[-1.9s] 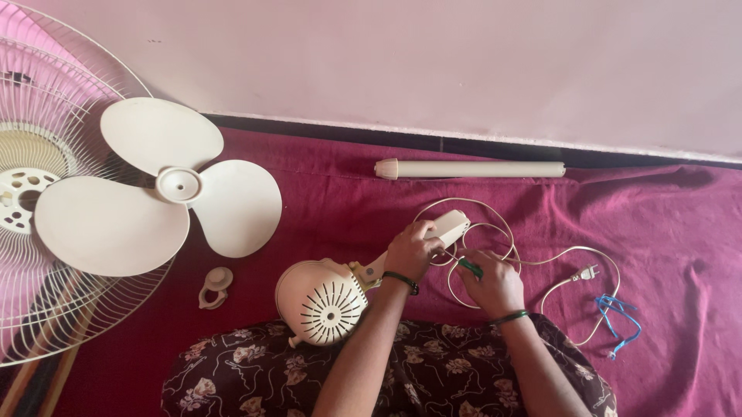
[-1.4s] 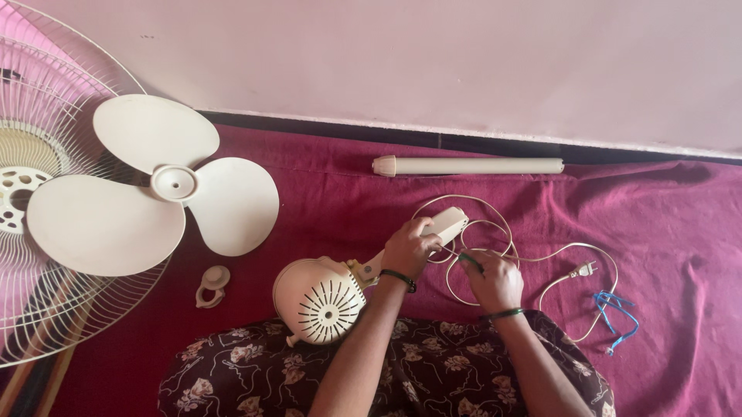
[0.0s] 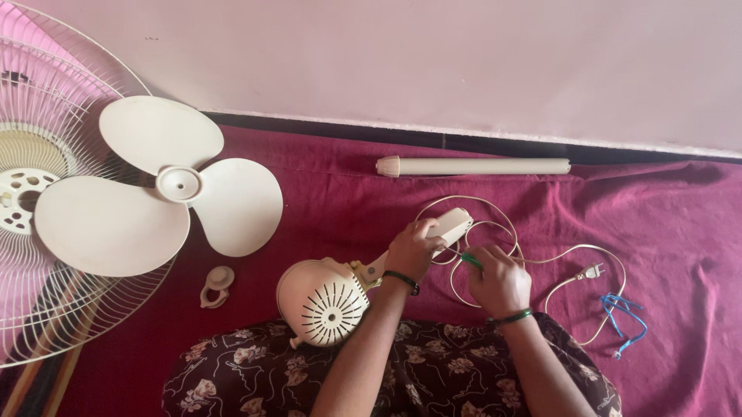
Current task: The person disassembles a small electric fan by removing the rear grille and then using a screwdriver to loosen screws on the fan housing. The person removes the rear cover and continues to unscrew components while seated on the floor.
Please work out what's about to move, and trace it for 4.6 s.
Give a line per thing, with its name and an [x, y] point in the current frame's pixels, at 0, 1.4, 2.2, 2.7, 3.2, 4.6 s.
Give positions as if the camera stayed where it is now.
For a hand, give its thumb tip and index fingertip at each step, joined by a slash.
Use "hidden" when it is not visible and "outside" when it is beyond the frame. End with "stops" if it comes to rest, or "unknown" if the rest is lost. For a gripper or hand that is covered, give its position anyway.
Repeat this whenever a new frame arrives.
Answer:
green-handled screwdriver: [466, 257] [468, 258] [482, 247] [487, 246] [499, 232] [496, 233]
left hand: [439, 244]/[443, 248] [436, 244]/[439, 247] [433, 246]/[435, 246] [432, 249]/[435, 245] [428, 254]/[432, 246] [426, 252]/[433, 240]
right hand: [471, 258]/[469, 253] [467, 262]/[466, 256] [477, 253]/[483, 240] [480, 250]/[484, 238] [498, 236]/[499, 225] [493, 236]/[495, 223]

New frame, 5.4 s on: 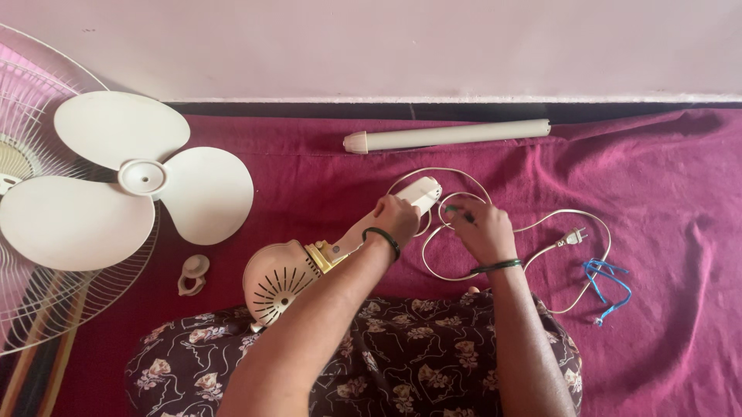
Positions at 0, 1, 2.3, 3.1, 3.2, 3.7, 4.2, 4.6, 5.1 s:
green-handled screwdriver: [454, 210] [429, 222] [422, 223] [430, 227] [431, 227] [430, 226] [434, 222] stops
left hand: [398, 220]/[397, 208] [398, 218]/[382, 194] [396, 215]/[384, 195] [409, 212]/[409, 210] [408, 213]/[409, 206] [410, 214]/[408, 215] stops
right hand: [447, 210]/[451, 201] [425, 226]/[427, 216] [430, 233]/[412, 218] [433, 227]/[426, 221] [431, 227]/[429, 220] [428, 227]/[428, 213] [430, 224]/[432, 216] [432, 226]/[433, 219] [436, 227]/[435, 214]

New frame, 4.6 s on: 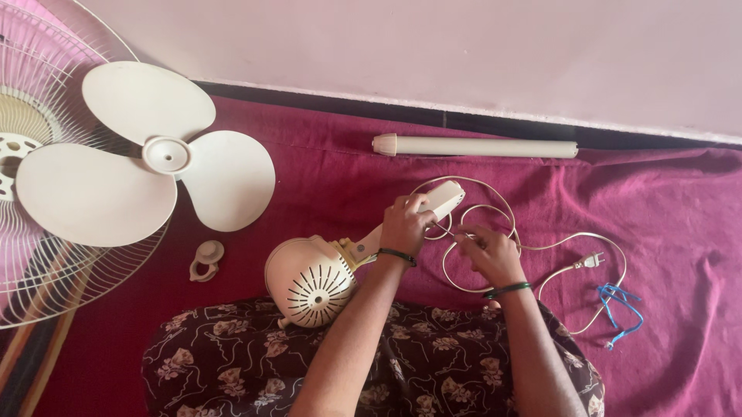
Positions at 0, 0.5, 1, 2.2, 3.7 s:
green-handled screwdriver: [461, 237] [463, 235] [465, 233] [547, 205] [460, 244]
left hand: [431, 221]/[432, 224] [431, 220]/[430, 223] [432, 219]/[430, 222] [445, 223]/[444, 222] [426, 235]/[403, 200]
right hand: [459, 238]/[458, 231] [462, 239]/[463, 226] [466, 239]/[467, 230] [561, 210]/[558, 199] [467, 249]/[462, 240]

